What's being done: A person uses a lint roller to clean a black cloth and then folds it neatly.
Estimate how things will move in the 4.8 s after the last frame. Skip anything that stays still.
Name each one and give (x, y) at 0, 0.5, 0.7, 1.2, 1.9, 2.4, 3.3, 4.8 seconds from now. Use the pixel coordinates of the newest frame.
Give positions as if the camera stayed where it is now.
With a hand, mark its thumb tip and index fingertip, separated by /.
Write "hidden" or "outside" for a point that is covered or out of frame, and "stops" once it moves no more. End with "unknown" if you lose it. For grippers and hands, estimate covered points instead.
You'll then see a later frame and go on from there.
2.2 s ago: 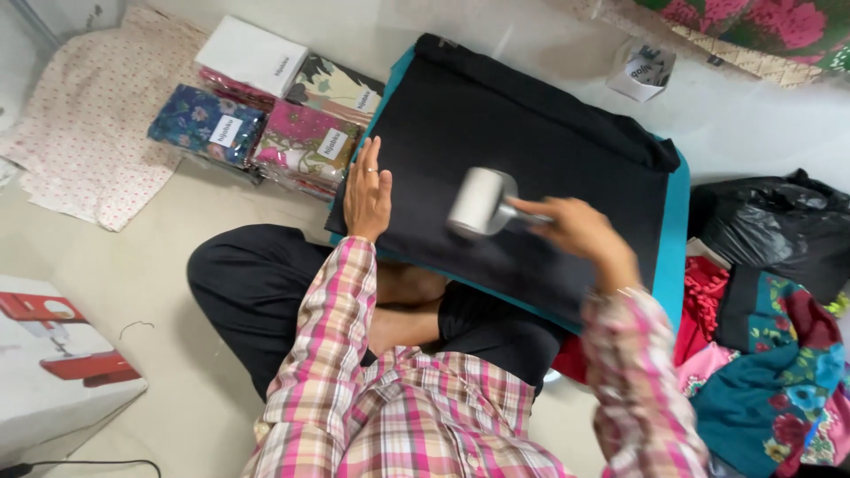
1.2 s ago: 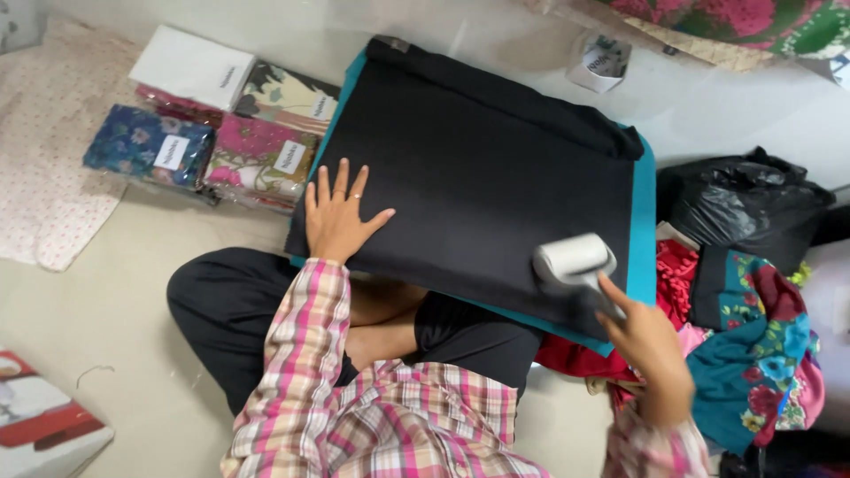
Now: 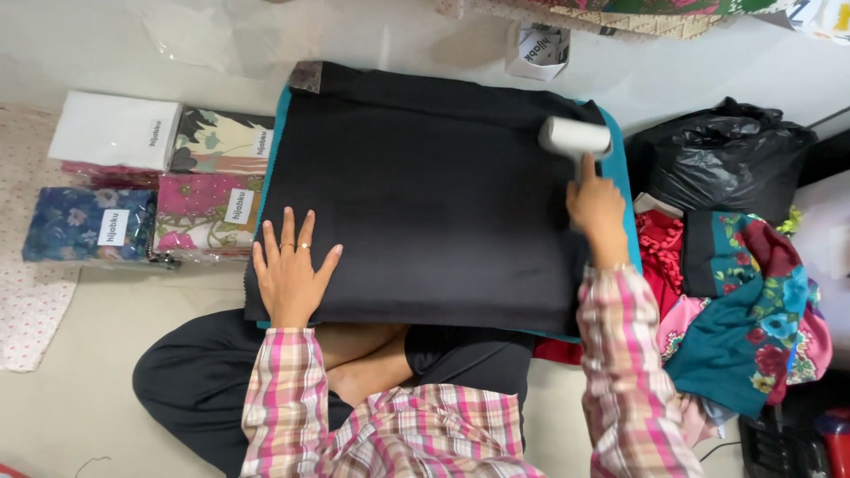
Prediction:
white and grey lint roller: (578, 146) (612, 300) (597, 270) (539, 147) outside (836, 38) stops
black cloth: (428, 202) (428, 202) (428, 202) (428, 202) (428, 202) (428, 202) (433, 213) (430, 46)
left hand: (340, 248)/(311, 215) (333, 251)/(306, 215) (335, 251)/(307, 215) (336, 251)/(308, 217) (336, 251)/(309, 215) (334, 248)/(308, 213) (323, 319)/(304, 280) outside
right hand: (573, 186)/(587, 161) (636, 350)/(638, 307) (620, 313)/(619, 274) (543, 188)/(549, 156) outside (806, 98)/(815, 87) (581, 250)/(591, 250) unknown

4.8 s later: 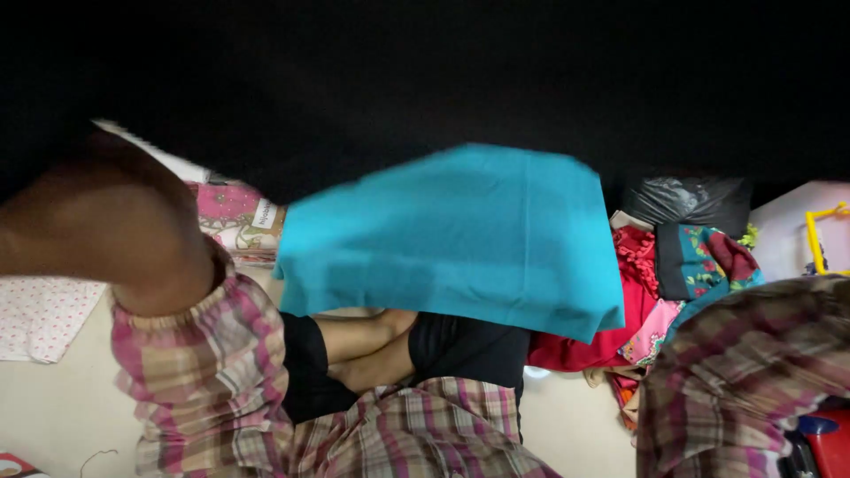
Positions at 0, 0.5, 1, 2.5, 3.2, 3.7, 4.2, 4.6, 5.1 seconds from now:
black cloth: (438, 73) (489, 212) (455, 196) (443, 204) (462, 111) (457, 177) (445, 198) (441, 210) (441, 223)
left hand: (26, 142)/(70, 160) (336, 43)/(229, 19) (345, 101)/(314, 71) (446, 318)/(446, 322) (266, 69)/(272, 83) (307, 221)/(301, 219) (297, 243)/(268, 210) (313, 183)/(284, 170) (322, 95)/(296, 99)

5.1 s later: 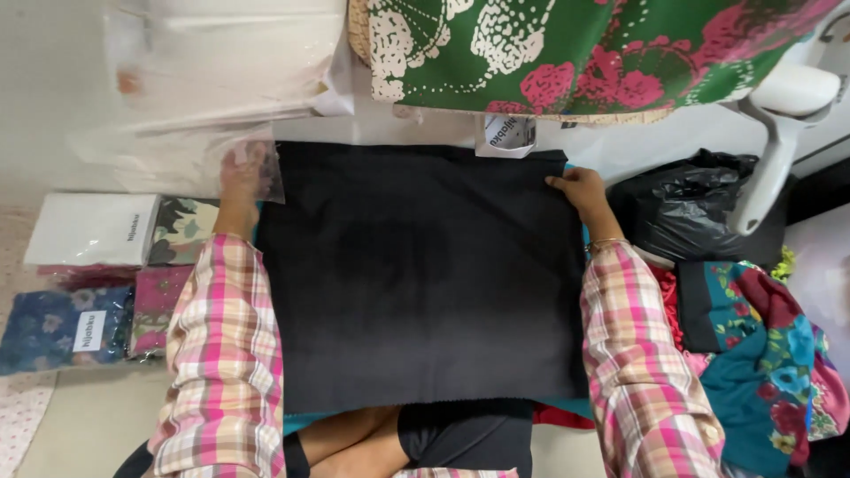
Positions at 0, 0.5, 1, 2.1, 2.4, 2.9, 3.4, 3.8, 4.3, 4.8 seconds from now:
white and grey lint roller: (790, 112) (790, 112) (790, 112) (790, 112) (790, 112) (790, 112) (591, 244) (458, 331) (539, 222) (561, 266)
left hand: (266, 145)/(239, 150) (250, 149)/(243, 140) (318, 375)/(293, 333) (247, 398)/(221, 390) (242, 406)/(218, 394) (255, 408)/(220, 390) (353, 356)/(324, 318) (355, 358)/(330, 318) (354, 356)/(330, 315) (312, 362)/(289, 326)
right hand: (551, 182)/(560, 180) (564, 166)/(583, 152) (585, 315)/(604, 304) (599, 356)/(601, 333) (613, 355)/(618, 332) (701, 309)/(708, 300) unknown

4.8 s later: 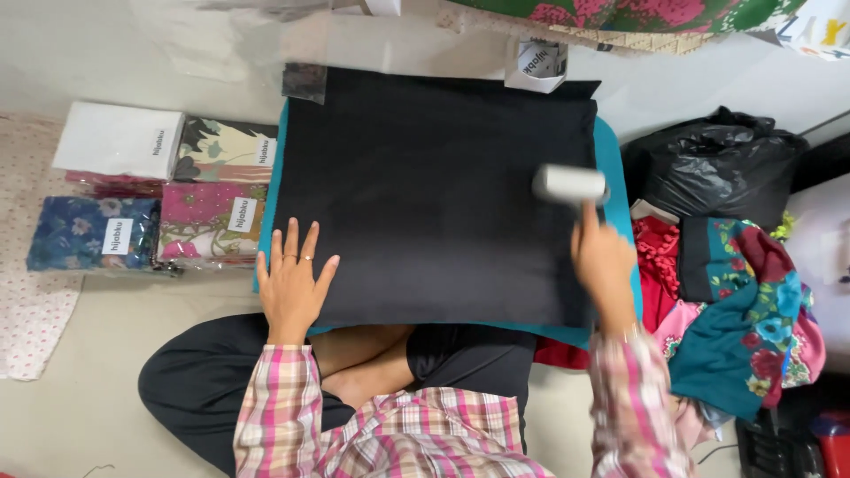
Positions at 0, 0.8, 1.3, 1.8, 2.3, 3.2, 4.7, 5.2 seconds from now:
white and grey lint roller: (574, 193) (569, 217) (453, 134) (503, 195) (306, 145) (295, 254) (497, 302) (533, 133)
left hand: (335, 258)/(315, 226) (310, 256)/(306, 225) (304, 254)/(297, 226) (295, 259)/(294, 231) (305, 254)/(291, 231) (257, 255)/(251, 227) (368, 256)/(349, 218) (367, 255)/(348, 220)
right hand: (576, 227)/(586, 204) (605, 251)/(592, 222) (491, 158)/(475, 136) (547, 208)/(527, 194) (353, 166)/(328, 149) (351, 272)/(320, 261) (509, 348)/(508, 308) (529, 161)/(538, 137)

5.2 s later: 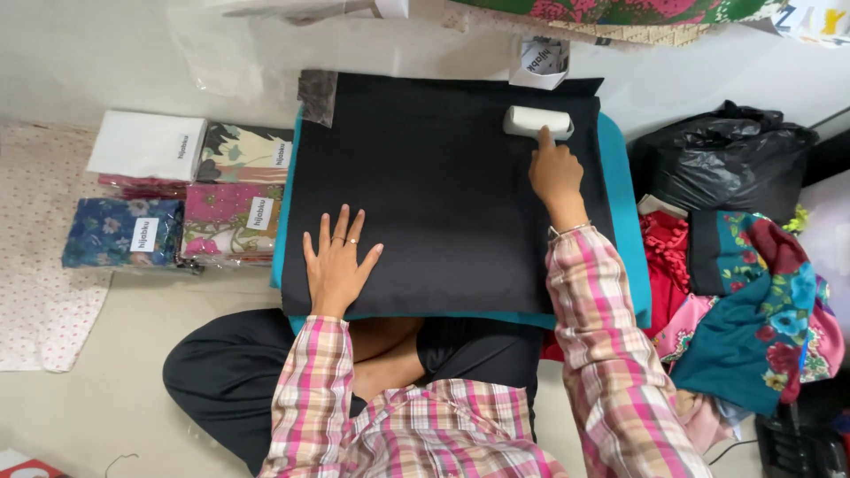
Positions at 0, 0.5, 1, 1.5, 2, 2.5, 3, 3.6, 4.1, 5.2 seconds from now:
white and grey lint roller: (539, 129) (568, 278) (586, 137) (612, 277) (419, 252) (448, 266) (413, 277) (473, 295) (366, 196) (528, 143)
left hand: (380, 246)/(362, 213) (380, 246)/(361, 213) (379, 246)/(361, 214) (350, 258)/(334, 224) (333, 253)/(320, 223) (345, 259)/(314, 226) (315, 252)/(305, 221) (371, 258)/(346, 224) (353, 248)/(325, 219) (373, 257)/(352, 221)
right hand: (536, 156)/(544, 133) (563, 318)/(572, 288) (580, 165)/(590, 144) (635, 316)/(628, 286) (470, 250)/(443, 252) (502, 273)/(471, 272) (464, 277)/(440, 279) (516, 319)/(494, 302) (399, 226)/(383, 202) (527, 173)/(530, 152)

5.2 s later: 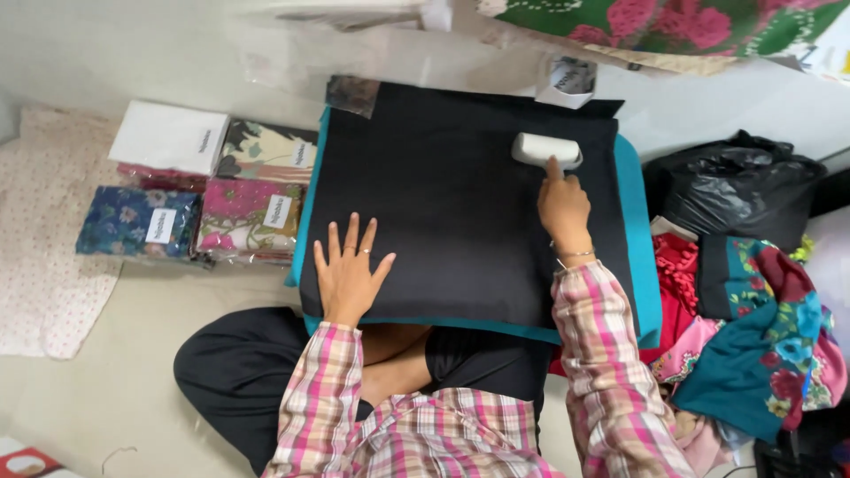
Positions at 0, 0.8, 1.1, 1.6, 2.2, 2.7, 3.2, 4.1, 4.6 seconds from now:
white and grey lint roller: (549, 155) (604, 155) (605, 214) (762, 225) (837, 73) (829, 76) stops
left hand: (392, 258)/(373, 221) (387, 254)/(366, 221) (372, 249)/(342, 219) (353, 273)/(305, 248) (408, 303)/(427, 283) (371, 287)/(392, 271) (295, 258)/(319, 244) (323, 253)/(326, 254) (334, 195)/(326, 192)
right hand: (545, 185)/(549, 165) (601, 181)/(607, 163) (598, 246)/(606, 223) (762, 268)/(774, 241) (789, 131)/(848, 92) (527, 321)/(515, 283) (678, 289)/(650, 260) (691, 261)/(692, 254) (617, 199)/(620, 198)

